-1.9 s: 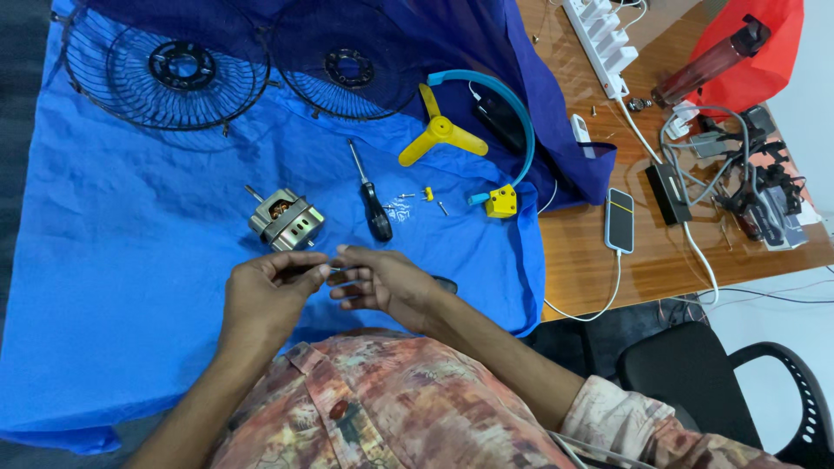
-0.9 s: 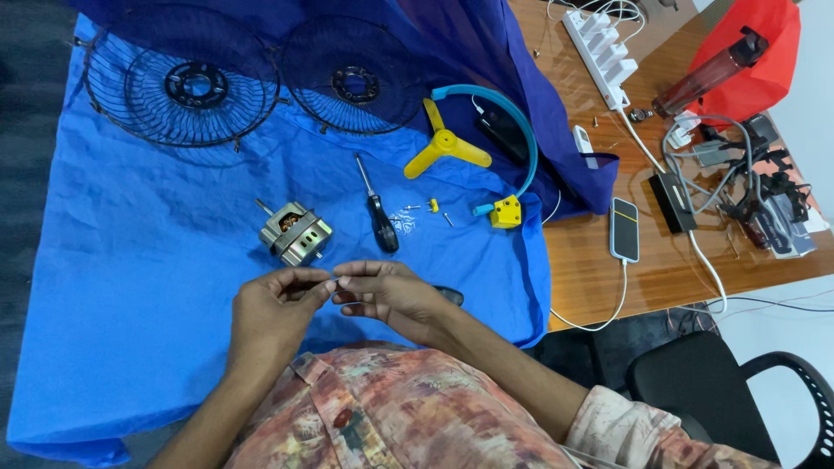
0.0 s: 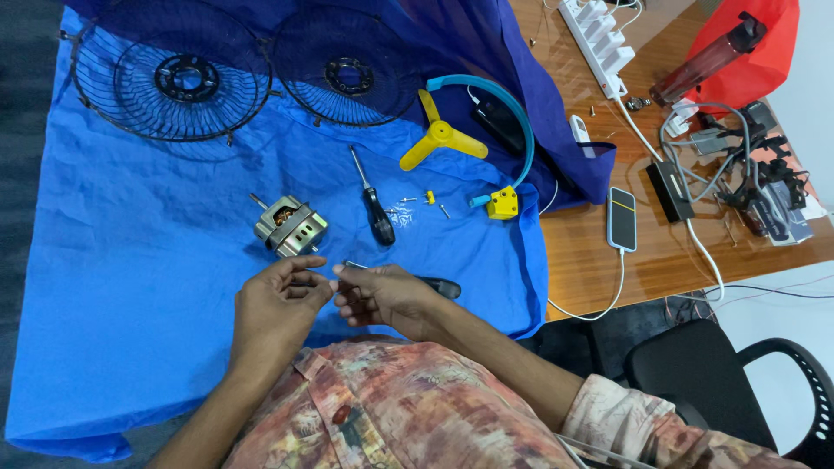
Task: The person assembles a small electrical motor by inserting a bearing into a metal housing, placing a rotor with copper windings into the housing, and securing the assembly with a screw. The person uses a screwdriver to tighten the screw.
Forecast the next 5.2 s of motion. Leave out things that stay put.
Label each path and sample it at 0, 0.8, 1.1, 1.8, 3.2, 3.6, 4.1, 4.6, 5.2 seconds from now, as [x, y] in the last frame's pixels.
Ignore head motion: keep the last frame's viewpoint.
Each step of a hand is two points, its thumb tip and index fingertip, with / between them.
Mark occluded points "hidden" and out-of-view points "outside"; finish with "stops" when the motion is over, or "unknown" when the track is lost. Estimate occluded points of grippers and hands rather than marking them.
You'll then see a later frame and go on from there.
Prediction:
long thin metal screw: [354, 266] [330, 266] [330, 266] [329, 265] [323, 262] [329, 261] [332, 227] [342, 214] [338, 204]
left hand: [331, 286]/[323, 264] [323, 263]/[322, 265] [328, 268]/[327, 274] [323, 264]/[325, 272] [307, 247]/[315, 262] [324, 262]/[324, 257] [325, 231]/[325, 225] [336, 215]/[334, 206] [332, 207]/[331, 202]
right hand: [342, 271]/[339, 292] [345, 260]/[338, 258] [345, 259]/[339, 259] [342, 261]/[335, 260] [342, 263]/[335, 259] [342, 260]/[336, 253] [344, 227]/[335, 235] [351, 207]/[343, 218] [348, 196]/[341, 215]

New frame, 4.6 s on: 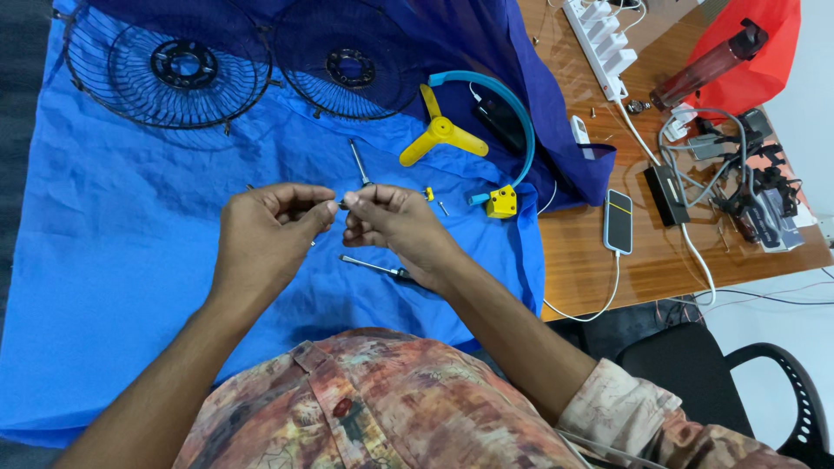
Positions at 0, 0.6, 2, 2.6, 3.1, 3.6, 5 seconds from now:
long thin metal screw: [340, 205] [335, 194] [341, 214] [345, 208] [330, 212] [326, 210] [317, 211]
small metal electric motor: [284, 208] [284, 208] [284, 208] [284, 208] [308, 218] [297, 215] [287, 218]
left hand: [334, 205]/[332, 196] [330, 197]/[329, 192] [331, 217]/[331, 214] [282, 215]/[274, 205] [278, 192]/[275, 182] [278, 184]/[283, 175] [290, 189]/[300, 180]
right hand: [349, 197]/[341, 208] [346, 185]/[339, 206] [355, 207]/[347, 221] [356, 220]/[355, 222] [335, 222]/[337, 216] [328, 221]/[330, 215] [321, 217]/[319, 212]

